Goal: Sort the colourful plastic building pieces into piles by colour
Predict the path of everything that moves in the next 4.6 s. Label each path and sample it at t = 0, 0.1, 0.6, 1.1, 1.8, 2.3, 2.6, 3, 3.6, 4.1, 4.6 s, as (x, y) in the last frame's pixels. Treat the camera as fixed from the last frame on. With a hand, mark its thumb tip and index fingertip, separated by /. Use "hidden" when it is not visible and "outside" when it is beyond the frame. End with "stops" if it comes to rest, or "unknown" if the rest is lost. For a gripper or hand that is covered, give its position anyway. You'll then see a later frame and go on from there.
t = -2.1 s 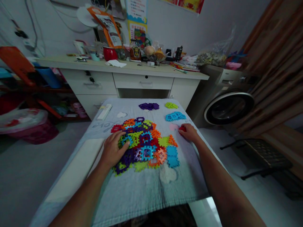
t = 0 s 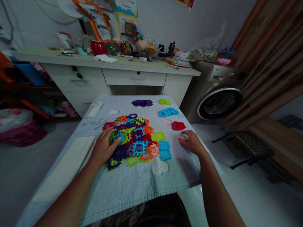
lime green square piece: (158, 136) (158, 136) (158, 136) (157, 138) (162, 105) (164, 99) (161, 98) hidden hidden hidden hidden
left hand: (120, 138)/(118, 130) (120, 138)/(118, 131) (120, 138)/(118, 131) (120, 136)/(118, 130) (120, 136)/(117, 130) (120, 136)/(118, 131) (120, 136)/(118, 131) (118, 136)/(117, 130) (120, 136)/(117, 129) (121, 127)/(116, 121) (120, 130)/(117, 126)
right hand: (181, 140)/(180, 134) (180, 135)/(181, 128) (174, 132)/(174, 127) (157, 144)/(155, 137) (163, 112)/(164, 108) (168, 102)/(169, 101) unknown

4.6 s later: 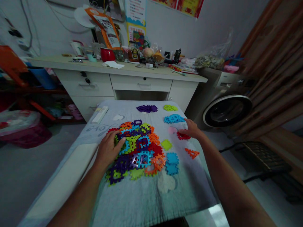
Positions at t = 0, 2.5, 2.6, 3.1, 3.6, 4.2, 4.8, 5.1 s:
small lime green square piece: (166, 144) (172, 108) (171, 107) hidden hidden hidden hidden hidden
solid blue square piece: (172, 158) (172, 158) (172, 158) (171, 157) (166, 147) (161, 136) (162, 138) (163, 138)
solid blue square piece: (172, 168) (172, 168) (172, 168) (171, 167) hidden hidden (162, 146) (162, 146)
round orange gear piece: (159, 161) (159, 161) (159, 161) (159, 161) (157, 152) (154, 141) (155, 141) (156, 139)
left hand: (124, 138)/(121, 133) (125, 136)/(121, 128) (124, 135)/(118, 126) (125, 137)/(124, 132) stops
right hand: (178, 131)/(183, 119) (173, 107)/(173, 104) (174, 109)/(174, 106) (168, 177)/(167, 144) (157, 159)/(158, 139) (157, 136)/(157, 130) (156, 148)/(153, 136) (157, 143)/(156, 132)

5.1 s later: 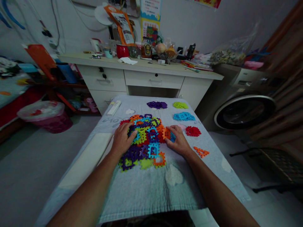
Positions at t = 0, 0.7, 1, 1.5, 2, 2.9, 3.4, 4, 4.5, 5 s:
solid blue square piece: (172, 134) (172, 134) (172, 134) (173, 135) (180, 122) (185, 115) (186, 116) hidden hidden hidden
solid blue square piece: (173, 139) (173, 139) (173, 139) (173, 139) (173, 139) (173, 139) (172, 140) (178, 132) (181, 109) (181, 115)
round orange gear piece: (166, 134) (202, 147) stops
right hand: (167, 139)/(166, 128) (202, 149)/(202, 142) (203, 148)/(201, 143) (176, 139)/(174, 134) (182, 124)/(181, 124) (188, 116)/(188, 114) (172, 148)/(171, 138) (185, 130)/(182, 132) (185, 108)/(184, 107) (186, 111)/(185, 111)

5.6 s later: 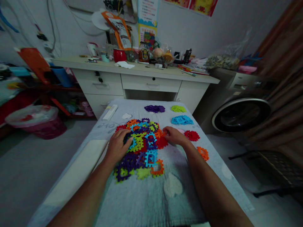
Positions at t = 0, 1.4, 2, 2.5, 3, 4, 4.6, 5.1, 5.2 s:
flat orange toothed piece: (161, 134) (193, 147) (194, 154) (197, 155) (197, 155) hidden hidden hidden hidden
red square piece: (161, 143) (161, 143) (161, 143) (161, 143) (162, 141) (187, 135) (185, 136) (187, 136) hidden
right hand: (167, 137)/(163, 133) (201, 149)/(200, 148) (193, 157)/(191, 150) (191, 151)/(188, 145) (167, 141)/(165, 138) (192, 137)/(186, 136) (180, 137)/(178, 135) (162, 147)/(158, 143) (163, 146)/(160, 144)

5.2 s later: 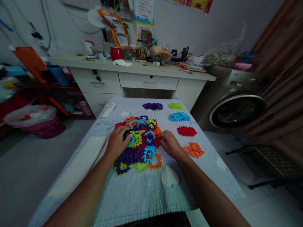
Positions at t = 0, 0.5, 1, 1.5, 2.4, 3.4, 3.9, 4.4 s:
red lattice piece: (158, 141) (162, 137) (181, 127) (190, 131) (189, 131) hidden hidden hidden
small orange toothed piece: (157, 131) (157, 131) (157, 131) (157, 131) (159, 132) (197, 144) (196, 146) (197, 148)
right hand: (161, 142)/(158, 139) (168, 139)/(165, 137) (185, 129)/(184, 128) (194, 131)/(194, 131) (163, 138)/(159, 135) (198, 143)/(198, 142) (200, 145)/(200, 147) (160, 152)/(159, 142)

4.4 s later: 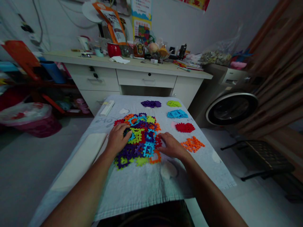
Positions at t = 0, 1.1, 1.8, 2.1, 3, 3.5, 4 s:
red window square piece: (158, 143) (161, 136) (159, 135) (157, 137) (164, 131) (163, 131) (161, 132)
blue square frame piece: (149, 149) (156, 137) (156, 139) (158, 143) hidden hidden (147, 146)
left hand: (131, 131)/(131, 128) (164, 176)/(167, 155) (161, 160)/(160, 154) (160, 156)/(159, 146) (159, 153)/(157, 142) (159, 149)/(157, 140) (147, 137)/(145, 130)
right hand: (159, 147)/(158, 138) (163, 135)/(161, 131) (164, 137)/(157, 135) (162, 139)/(155, 137) (167, 135)/(164, 133) (167, 135)/(167, 134) (165, 135)/(166, 131)

